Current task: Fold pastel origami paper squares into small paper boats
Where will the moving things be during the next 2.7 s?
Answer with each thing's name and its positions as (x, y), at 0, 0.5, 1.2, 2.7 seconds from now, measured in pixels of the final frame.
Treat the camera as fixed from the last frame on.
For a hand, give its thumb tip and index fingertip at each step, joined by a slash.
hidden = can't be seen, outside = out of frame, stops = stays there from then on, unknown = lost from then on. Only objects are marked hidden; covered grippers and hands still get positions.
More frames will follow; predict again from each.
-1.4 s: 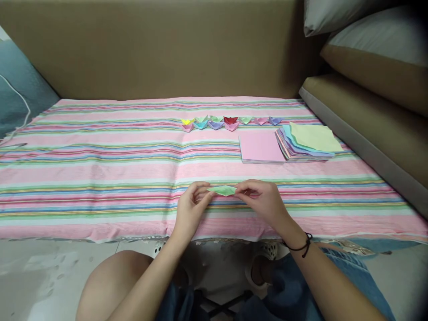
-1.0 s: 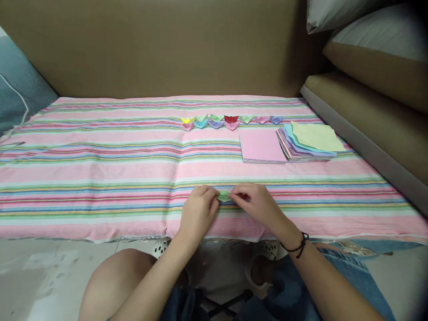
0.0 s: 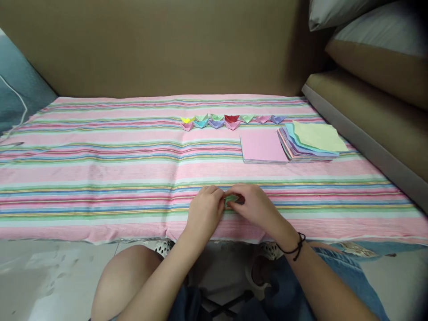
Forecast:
light green paper boat: (229, 199) (225, 195) (224, 199) (224, 207)
left hand: (222, 199)/(226, 201) (222, 198)/(227, 192) (216, 199)/(221, 198) (223, 202)/(224, 205)

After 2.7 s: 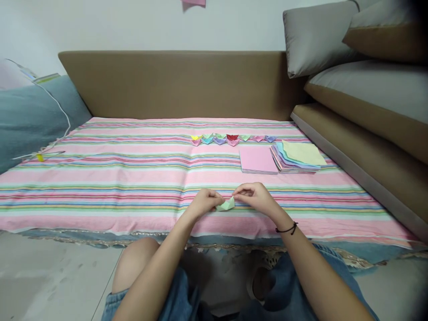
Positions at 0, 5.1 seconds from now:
light green paper boat: (226, 204) (246, 139)
pale yellow origami sheet: (303, 152) (229, 192)
left hand: (225, 200)/(226, 204) (218, 247)/(225, 227)
right hand: (233, 197)/(232, 198) (245, 204)/(235, 197)

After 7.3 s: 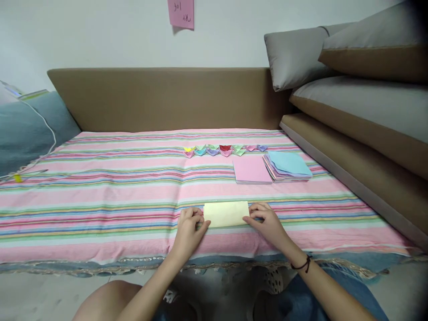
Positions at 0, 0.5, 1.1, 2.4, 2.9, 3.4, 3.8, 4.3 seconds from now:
left hand: (207, 221)/(203, 229) (231, 245)/(233, 225) (232, 247)/(232, 226) (203, 230)/(203, 221) (206, 222)/(206, 208) (200, 217)/(207, 216) (227, 233)/(229, 223) (217, 232)/(221, 227)
right hand: (243, 217)/(248, 224) (241, 215)/(249, 223) (242, 216)/(240, 215) (255, 218)/(249, 208) (227, 222)/(222, 202) (236, 223)/(232, 208) (239, 221)/(235, 208) (241, 227)/(231, 221)

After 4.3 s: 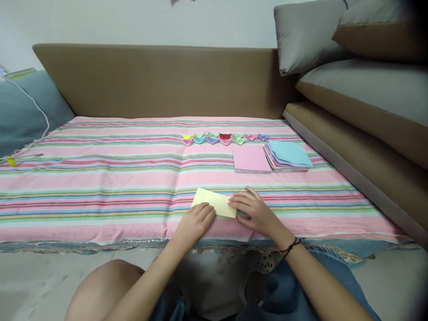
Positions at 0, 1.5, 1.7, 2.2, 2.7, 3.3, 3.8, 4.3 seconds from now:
pale yellow origami sheet: (215, 203) (214, 202) (214, 201) (216, 201) (215, 201) (216, 202) (211, 204) (205, 198)
left hand: (213, 217)/(217, 213) (215, 210)/(222, 200) (214, 211)/(222, 200) (215, 211)/(222, 201) (215, 211)/(222, 201) (214, 211)/(222, 198) (212, 217)/(219, 195) (186, 195)/(188, 190)
right hand: (237, 213)/(228, 207) (229, 202)/(234, 206) (230, 202)/(235, 204) (229, 205)/(237, 201) (229, 207)/(224, 203) (237, 217)/(231, 207) (219, 223)/(214, 210) (220, 208)/(213, 208)

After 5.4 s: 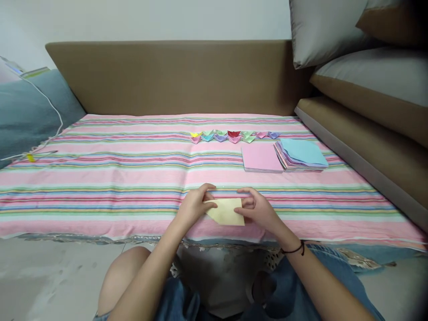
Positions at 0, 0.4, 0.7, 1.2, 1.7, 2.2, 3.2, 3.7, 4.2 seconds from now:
left hand: (218, 205)/(217, 190) (218, 209)/(221, 209) (226, 230)/(227, 218) (221, 221)/(223, 224) (219, 219)/(225, 206) (222, 221)/(229, 209) (220, 220)/(221, 200) (220, 221)/(219, 198) (220, 220)/(219, 205)
right hand: (235, 207)/(237, 192) (241, 213)/(235, 197) (240, 226)/(230, 219) (237, 211)/(234, 211) (231, 203)/(238, 207) (231, 204)/(241, 207) (241, 202)/(243, 201) (226, 229)/(218, 218) (223, 228)/(219, 212)

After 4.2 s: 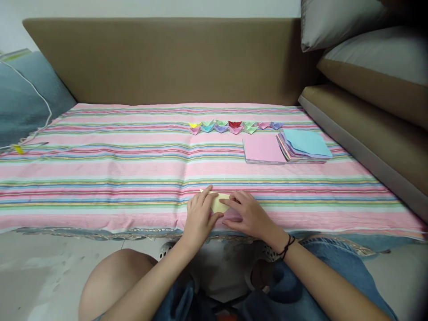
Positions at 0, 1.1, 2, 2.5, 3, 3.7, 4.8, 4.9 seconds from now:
pale yellow origami sheet: (220, 202) (225, 201) (222, 187) (228, 188) (231, 185) (227, 189) (232, 195) (233, 194)
left hand: (220, 212)/(219, 197) (219, 213)/(223, 196) (215, 183)/(218, 187) (222, 184)/(211, 178) (236, 190)/(234, 180) (223, 186)/(226, 185) (226, 190)/(234, 182) (227, 190)/(233, 180)
right hand: (224, 220)/(220, 204) (237, 199)/(231, 182) (235, 194)/(231, 181) (234, 188)/(234, 186) (237, 183)/(234, 180) (235, 186)/(231, 183) stops

